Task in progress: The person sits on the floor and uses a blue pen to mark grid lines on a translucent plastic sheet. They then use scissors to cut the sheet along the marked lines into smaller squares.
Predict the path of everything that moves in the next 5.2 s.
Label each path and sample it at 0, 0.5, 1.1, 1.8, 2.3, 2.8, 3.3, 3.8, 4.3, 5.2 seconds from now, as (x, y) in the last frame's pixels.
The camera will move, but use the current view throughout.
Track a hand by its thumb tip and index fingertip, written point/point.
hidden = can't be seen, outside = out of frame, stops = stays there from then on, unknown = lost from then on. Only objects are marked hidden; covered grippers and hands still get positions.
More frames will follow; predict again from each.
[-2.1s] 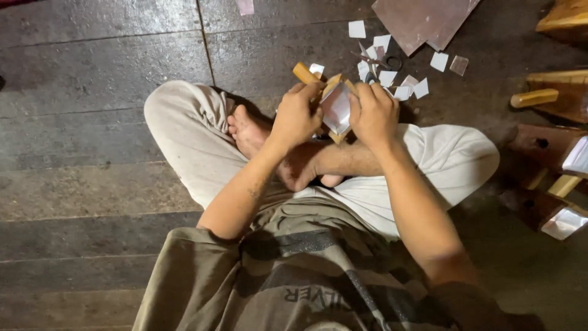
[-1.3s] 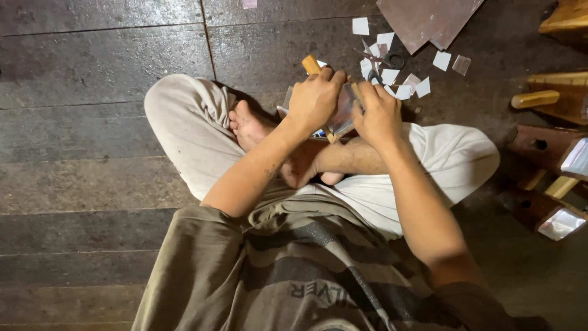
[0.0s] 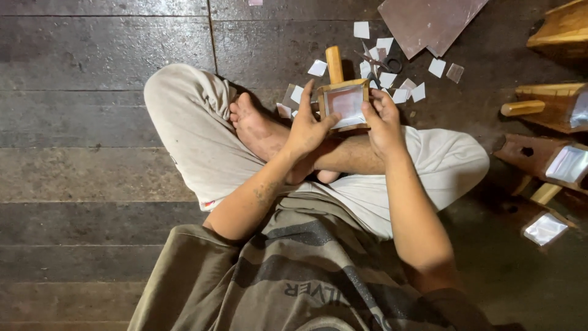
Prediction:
tapered wooden holder with peg and shiny base: (345, 104) (344, 106) (348, 106) (346, 103) (340, 104) (475, 94) (525, 123) outside outside outside
left hand: (338, 114)/(312, 80) (333, 116)/(314, 79) (337, 123)/(315, 82) (335, 119)/(307, 80) (286, 102)/(264, 69) (277, 94)/(258, 63) (288, 95)/(270, 64) (295, 87)/(282, 61) (295, 85)/(282, 65) (289, 94)/(280, 75)
right hand: (363, 102)/(369, 89) (360, 108)/(372, 90) (366, 103)/(371, 92) (367, 107)/(376, 96) (348, 138)/(340, 78) (443, 132)/(546, 79) (492, 162)/outside outside outside (370, 105)/(378, 90)

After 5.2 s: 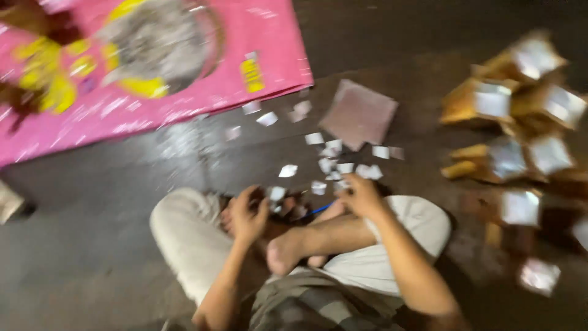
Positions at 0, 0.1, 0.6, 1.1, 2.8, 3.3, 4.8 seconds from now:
open-ended wooden holder with peg: (14, 99) (14, 99) (14, 99) (14, 99) (54, 103) (253, 155) (269, 162)
translucent plastic sheet: (356, 116) (356, 116) (356, 116) (356, 116) (356, 116) (363, 115) (270, 198)
left hand: (266, 199)/(256, 187) (263, 201)/(253, 188) (258, 204)/(251, 191) (209, 172)/(202, 159) (88, 142)/(69, 150) (264, 171)/(262, 160) (248, 197)/(232, 169)
right hand: (335, 192)/(338, 180) (336, 193)/(338, 178) (330, 196)/(334, 180) (264, 173)/(267, 155) (272, 159)/(275, 153) (341, 132)/(366, 126) (285, 209)/(292, 202)

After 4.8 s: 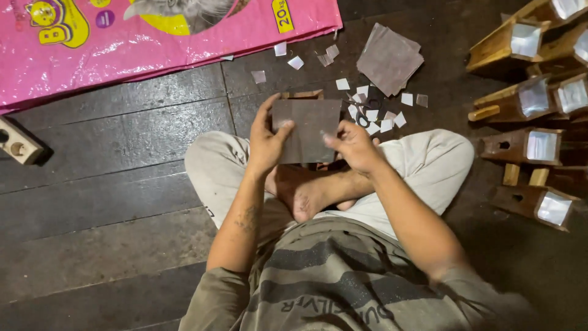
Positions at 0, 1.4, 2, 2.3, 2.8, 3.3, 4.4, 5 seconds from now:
open-ended wooden holder with peg: (303, 97) (300, 88) stops
blue pen: hidden (362, 110) (357, 105) (355, 105) stops
left hand: (290, 121)/(275, 93) (291, 111)/(282, 97) (285, 106)/(281, 98) stops
right hand: (324, 138)/(330, 133) (338, 110)/(339, 99) (328, 110)/(334, 99) (327, 110)/(333, 101) (327, 106)/(333, 98) (329, 106)/(335, 98) (327, 105)/(334, 98) (325, 104)/(328, 97)

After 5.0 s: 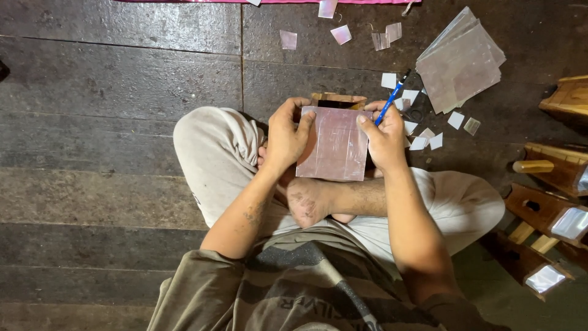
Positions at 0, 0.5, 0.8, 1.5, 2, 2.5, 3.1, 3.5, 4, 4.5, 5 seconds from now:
open-ended wooden holder with peg: (338, 101) (337, 102) (337, 108) (338, 98) (335, 100) (333, 99) (333, 99) (337, 101) (339, 102) (326, 99) (322, 100)
blue pen: (392, 98) (389, 100) (388, 119) (392, 109) (382, 138) (377, 132) (377, 130) (406, 144) (400, 139) (359, 131) (360, 126)
left hand: (311, 114)/(308, 103) (311, 113)/(308, 105) (310, 124)/(308, 118) (311, 110)/(308, 106) stops
right hand: (360, 117)/(368, 109) (359, 119)/(366, 108) (359, 128)/(367, 118) (367, 115)/(385, 99) (345, 120)/(356, 122) (343, 115)/(353, 120) (344, 115)/(353, 120) (383, 110)/(388, 105) (363, 117)/(369, 108) (331, 116)/(343, 118) (325, 113)/(338, 117)

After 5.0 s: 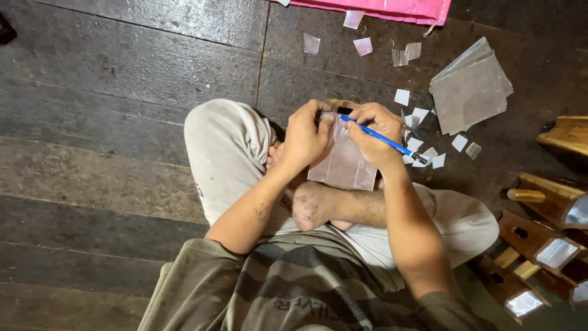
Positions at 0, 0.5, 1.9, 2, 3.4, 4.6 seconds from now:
open-ended wooden holder with peg: (344, 107) (342, 106) (356, 111) (357, 110) (357, 132) (366, 121)
translucent plastic sheet: (345, 152) (344, 151) (346, 152) (346, 153) (391, 170) (354, 159)
blue pen: (379, 137) (379, 137) (418, 149) (418, 150) (467, 230) (424, 160)
left hand: (331, 117)/(330, 110) (331, 117)/(330, 110) (332, 117)/(329, 111) (331, 117)/(329, 111) (347, 122)/(354, 104) (333, 130)/(335, 113)
right hand: (347, 120)/(359, 126) (346, 122)/(358, 126) (384, 128)/(393, 134) (383, 129)/(393, 134) (419, 179)/(428, 180) (376, 141)/(387, 133)

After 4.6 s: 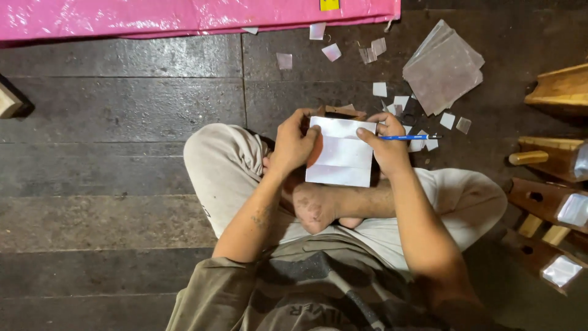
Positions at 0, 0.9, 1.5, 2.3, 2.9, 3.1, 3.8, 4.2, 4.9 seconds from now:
open-ended wooden holder with peg: (343, 113) (340, 115) (339, 115) (339, 115) (339, 114) (339, 115) (330, 115) (323, 115) (320, 115)
blue pen: (407, 138) (405, 142) (406, 142) (404, 141) (404, 140) (404, 140) (371, 152) (364, 134) (364, 132)
right hand: (358, 130)/(368, 121) (360, 131)/(364, 123) (359, 131)/(364, 123) (359, 130)/(363, 124) (359, 130)/(363, 123) (359, 131)/(363, 124) (340, 129)/(345, 134) (328, 124)/(338, 125) (325, 122)/(334, 125)

